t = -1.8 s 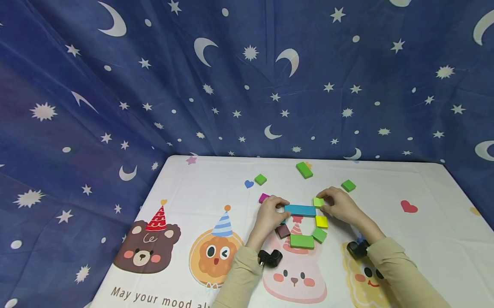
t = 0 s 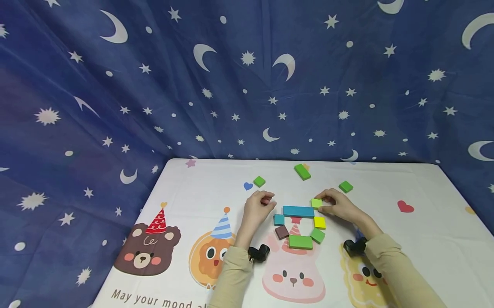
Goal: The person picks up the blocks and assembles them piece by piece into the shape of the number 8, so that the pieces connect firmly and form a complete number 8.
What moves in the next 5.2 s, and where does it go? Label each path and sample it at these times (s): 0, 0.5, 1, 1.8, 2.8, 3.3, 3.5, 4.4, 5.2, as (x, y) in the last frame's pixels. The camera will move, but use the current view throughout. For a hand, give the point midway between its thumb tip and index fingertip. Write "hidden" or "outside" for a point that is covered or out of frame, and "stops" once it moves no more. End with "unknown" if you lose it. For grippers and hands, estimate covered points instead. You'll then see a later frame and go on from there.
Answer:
magenta square block: (263, 199) (263, 199) (263, 199) (264, 201) (264, 201) (264, 201) (264, 201) (267, 202) (277, 201)
left hand: (273, 199) (265, 197) (259, 196) (261, 198) (262, 200) (261, 200) (261, 200) (264, 201) (274, 200)

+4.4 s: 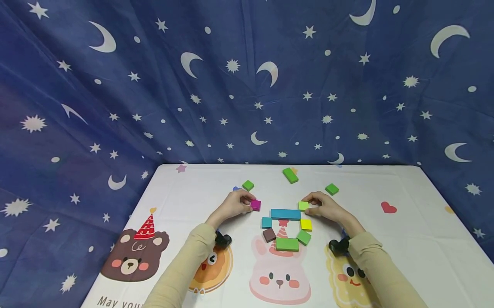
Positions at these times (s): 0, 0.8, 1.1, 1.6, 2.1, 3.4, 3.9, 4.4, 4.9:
magenta square block: (255, 205) (265, 204) stops
left hand: (253, 204) (262, 203) stops

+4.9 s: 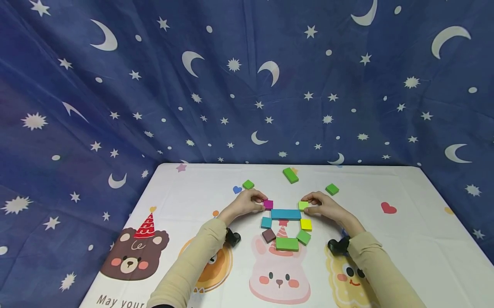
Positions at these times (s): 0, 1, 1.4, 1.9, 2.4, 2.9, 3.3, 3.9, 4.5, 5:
right hand: (303, 205) (308, 200) (319, 194) (332, 189) (338, 186) (336, 186) (334, 189) stops

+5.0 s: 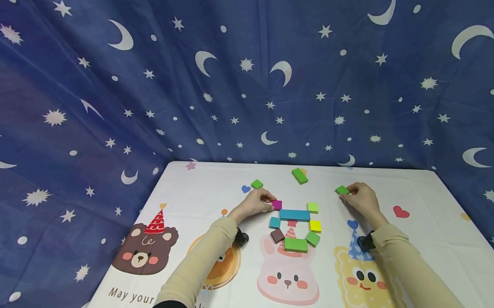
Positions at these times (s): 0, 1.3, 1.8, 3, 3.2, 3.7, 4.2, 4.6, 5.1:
green square block: (342, 191) (340, 191) (333, 187) (318, 191) (316, 192) (312, 195) stops
right hand: (344, 193) (344, 193) (335, 189) (320, 190) (318, 192) (313, 195) stops

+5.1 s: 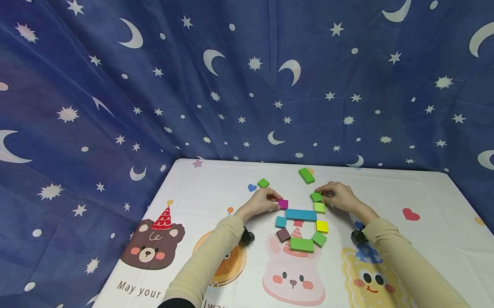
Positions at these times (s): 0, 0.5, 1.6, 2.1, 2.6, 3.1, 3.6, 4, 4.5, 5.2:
left hand: (280, 203) (280, 203) (281, 203) (280, 200) (271, 192) (264, 185) (259, 180) (259, 178) (261, 178) (262, 183)

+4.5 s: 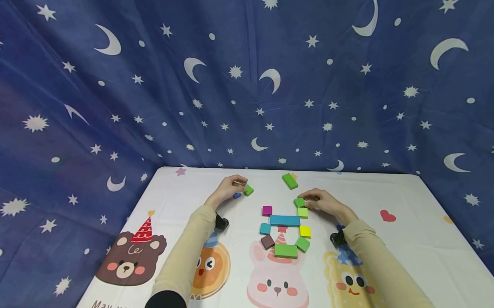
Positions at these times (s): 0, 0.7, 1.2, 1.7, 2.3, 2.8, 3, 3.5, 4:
green square block: (249, 190) (248, 190) (248, 190) (249, 191) (251, 192) (251, 191) (251, 192) (256, 194) (261, 195)
left hand: (246, 185) (246, 189) (247, 190) (247, 191) (249, 192) (249, 191) (249, 192) (254, 194) (260, 195)

